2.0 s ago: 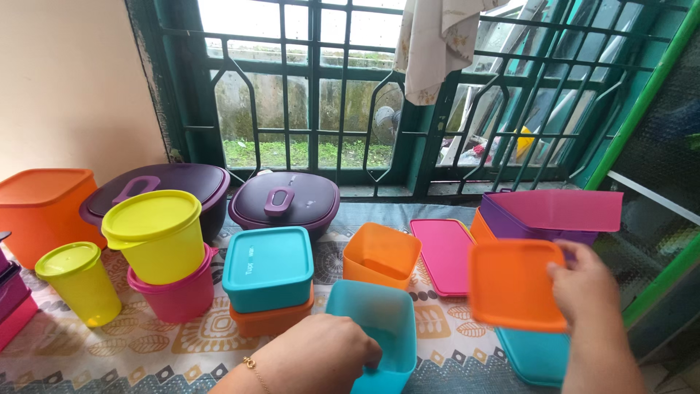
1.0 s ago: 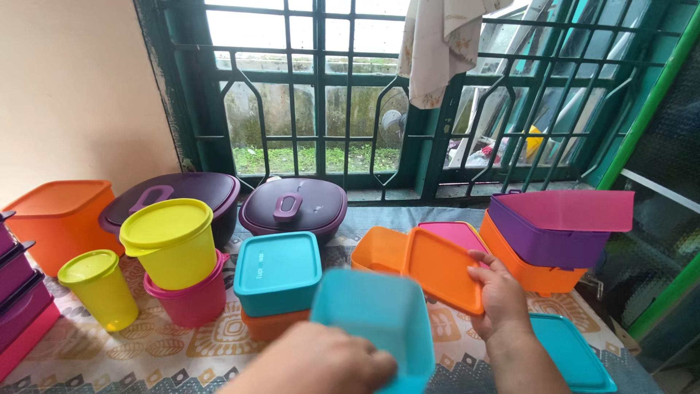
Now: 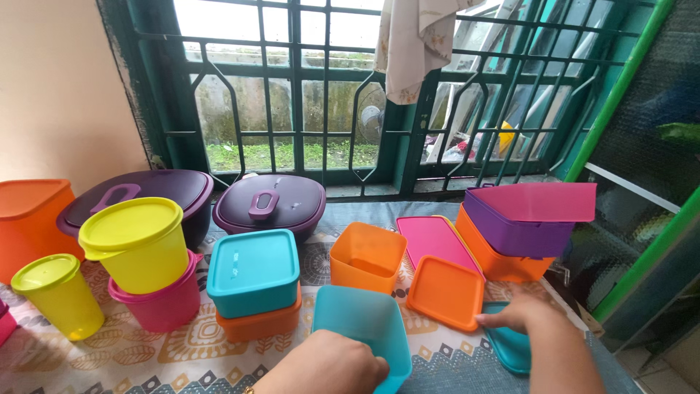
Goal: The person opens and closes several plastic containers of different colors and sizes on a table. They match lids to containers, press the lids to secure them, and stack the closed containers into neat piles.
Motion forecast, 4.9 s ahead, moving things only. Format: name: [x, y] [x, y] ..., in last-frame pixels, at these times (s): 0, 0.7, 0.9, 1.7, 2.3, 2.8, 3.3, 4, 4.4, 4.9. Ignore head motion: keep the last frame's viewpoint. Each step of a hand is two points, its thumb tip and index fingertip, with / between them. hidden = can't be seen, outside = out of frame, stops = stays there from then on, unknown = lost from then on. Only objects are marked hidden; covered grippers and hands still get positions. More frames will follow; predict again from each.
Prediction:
tall teal square container: [365, 333] [367, 341] [361, 340] [366, 347] [369, 355] [372, 373] [376, 373] [379, 295] [388, 290] [387, 286]
teal square lid: [510, 341] [535, 322] [522, 259] [307, 299] [341, 307] [345, 333] [340, 335] hidden [336, 267] [359, 201]
left hand: [362, 384]/[362, 383] [347, 348]/[334, 333] [333, 328]/[307, 335] [324, 314]/[311, 289] [326, 310]/[336, 299] [320, 352]/[336, 321] [316, 390]/[292, 346] [390, 362]/[365, 231] [369, 361]/[378, 246] [363, 326]/[391, 279]
right hand: [477, 321]/[512, 273] [546, 279]/[551, 270] [553, 251]/[560, 240] [413, 280]/[414, 271] [408, 327]/[412, 306] [407, 331]/[399, 310] [381, 305]/[399, 287] [423, 262]/[406, 243] [411, 270]/[381, 252] [440, 281]/[394, 249]

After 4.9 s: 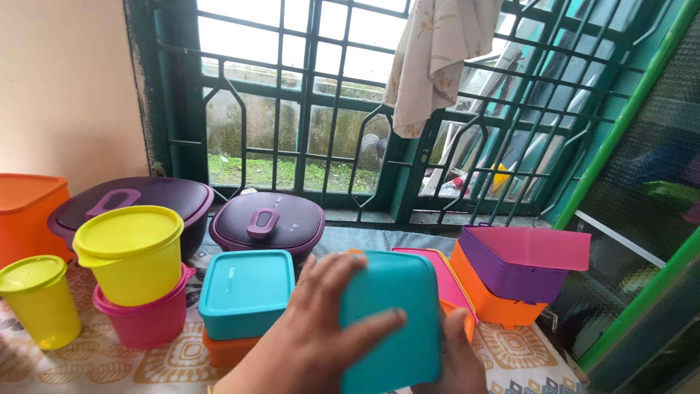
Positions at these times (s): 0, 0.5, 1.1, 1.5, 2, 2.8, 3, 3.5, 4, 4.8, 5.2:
tall teal square container: [390, 321] [379, 309] [355, 305] [363, 306] [369, 333] [362, 356] [366, 354] [381, 347] [390, 352] [381, 348] [385, 323]
teal square lid: [410, 257] [408, 259] [390, 276] [385, 261] [374, 280] [371, 302] [368, 299] [385, 291] [390, 302] [383, 298] [389, 267]
left hand: [364, 360]/[398, 316] [392, 360]/[411, 362] [338, 306]/[320, 247] [316, 265]/[347, 276] [356, 323]/[350, 263] [359, 336]/[353, 312] [360, 352]/[354, 299] [367, 393]/[362, 281] [363, 375]/[373, 293] [360, 393]/[364, 285] [349, 382]/[339, 247]
right hand: [443, 321]/[398, 283] [426, 332]/[435, 278] [383, 356]/[407, 288] [355, 368]/[440, 286] [370, 364]/[415, 284] [379, 357]/[403, 303] [377, 363]/[403, 293] [384, 364]/[417, 289] [396, 357]/[403, 297] [394, 337]/[412, 296] [392, 370]/[427, 266]

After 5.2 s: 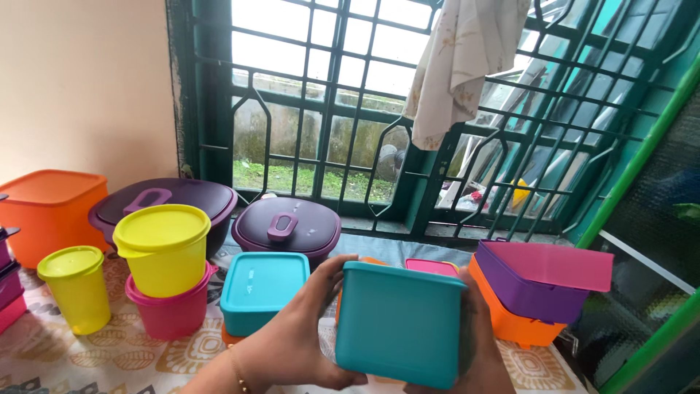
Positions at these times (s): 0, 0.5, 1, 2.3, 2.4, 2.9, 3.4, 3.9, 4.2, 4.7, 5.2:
tall teal square container: [398, 327] [391, 352] [404, 338] [388, 384] [389, 386] [393, 351] [381, 293] [380, 260] [376, 256] [372, 250] [363, 248]
teal square lid: [404, 274] [396, 305] [408, 287] [384, 352] [385, 354] [392, 312] [377, 270] [380, 239] [375, 236] [370, 230] [365, 229]
small orange square container: [370, 262] [370, 262] [370, 262] [370, 262] [391, 303] [469, 286] [493, 279] [500, 271] [495, 268] [499, 269] [495, 281]
left hand: [363, 381]/[356, 252] outside/[378, 292] [362, 387]/[359, 263] [369, 389]/[401, 350] [371, 391]/[404, 355] outside/[408, 345] [368, 323]/[372, 310] [364, 271]/[363, 263] [366, 267]/[360, 251] [365, 261]/[358, 244] [376, 283]/[384, 283]
right hand: [404, 374]/[440, 275] [384, 378]/[420, 295] [404, 384]/[461, 275] [396, 345]/[394, 313] [392, 342]/[392, 319] [450, 313]/[460, 309] [458, 307]/[469, 301] [458, 305]/[470, 301] [455, 305]/[468, 299] [454, 306]/[465, 300] [453, 318]/[465, 308]

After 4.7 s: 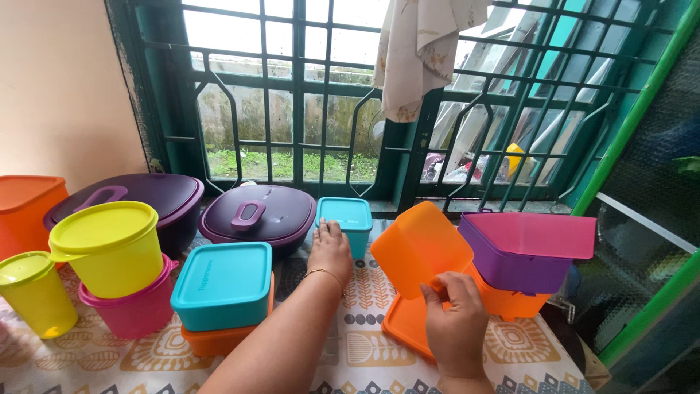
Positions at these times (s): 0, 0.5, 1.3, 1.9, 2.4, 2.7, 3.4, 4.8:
small orange square container: [422, 250] [406, 268] [305, 354] [290, 354] [306, 356] [302, 353] [284, 349] [18, 350]
orange square lid: [407, 325] [407, 325] [407, 325] [402, 312] [394, 259] [379, 261] [328, 276] [294, 348]
left hand: [341, 246]/[335, 229] [341, 269]/[354, 268] [292, 355]/[296, 340] [294, 356]/[300, 347] [300, 362]/[302, 350] [300, 366]/[302, 348] [291, 352]/[294, 346] [284, 383]/[262, 305]
right hand: [425, 288]/[436, 281] [421, 300]/[433, 289] [413, 316]/[415, 300] [420, 350]/[422, 305] [453, 275]/[447, 271] [447, 276]/[438, 270] [405, 296]/[400, 284] [344, 349]/[362, 289]

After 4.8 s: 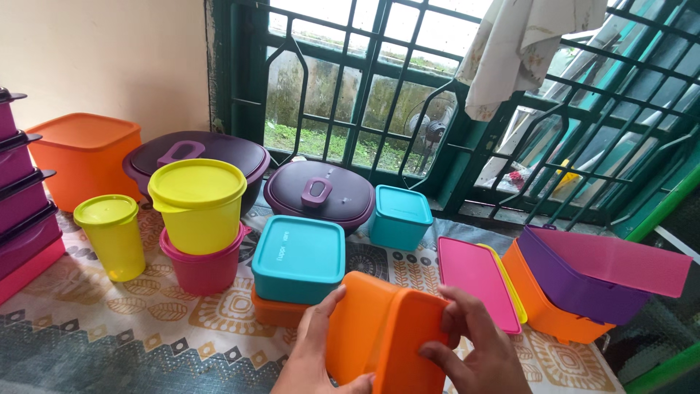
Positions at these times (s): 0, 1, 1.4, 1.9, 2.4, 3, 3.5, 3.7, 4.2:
small orange square container: [364, 332] [391, 328] [402, 337] [405, 340] [401, 335] [410, 344] [389, 330] [380, 329] [393, 347]
orange square lid: [415, 344] [439, 349] [466, 364] [472, 370] [464, 319] [410, 303] [396, 271] [386, 269] [395, 304]
left hand: [366, 370]/[340, 287] [367, 357]/[368, 308] [374, 359]/[391, 329] [382, 358]/[401, 341] [352, 317]/[348, 281] [325, 305]/[374, 308] [357, 364]/[334, 276] [355, 360]/[342, 281] [330, 312]/[369, 303]
right hand: [423, 347]/[442, 290] [436, 335]/[449, 294] [438, 351]/[435, 304] [441, 359]/[434, 318] [480, 351]/[455, 283] [458, 371]/[445, 294] [464, 315]/[437, 287] [459, 329]/[434, 300] [455, 336]/[441, 309]

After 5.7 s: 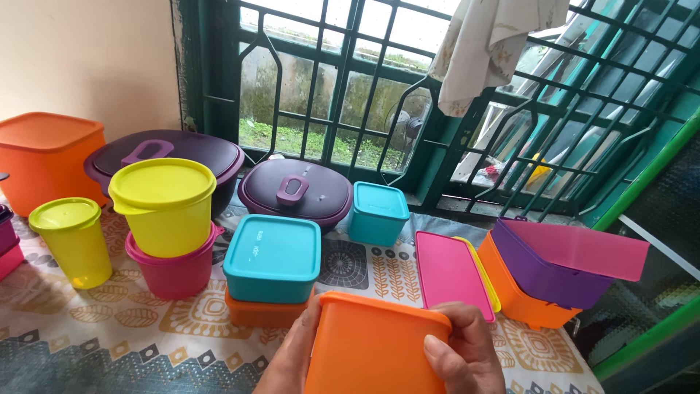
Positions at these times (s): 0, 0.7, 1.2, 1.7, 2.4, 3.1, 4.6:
small orange square container: [375, 351] [370, 372] [377, 372] [400, 330] [392, 189] [389, 186] [394, 197]
orange square lid: [383, 306] [371, 333] [384, 337] [411, 292] [401, 164] [395, 164] [398, 174]
translucent pink rectangular container: [577, 247] [577, 247] [577, 247] [577, 247] [577, 247] [577, 247] [439, 338]
left hand: [337, 356]/[321, 297] [337, 360]/[334, 310] [333, 363]/[340, 314] [340, 345]/[346, 317] [310, 288]/[310, 272] [306, 285]/[306, 267] [345, 380]/[316, 292]
right hand: [434, 344]/[431, 319] [424, 356]/[420, 342] [439, 364]/[430, 338] [437, 339]/[451, 319] [401, 194]/[409, 185] [393, 195]/[401, 183] outside/[520, 388]

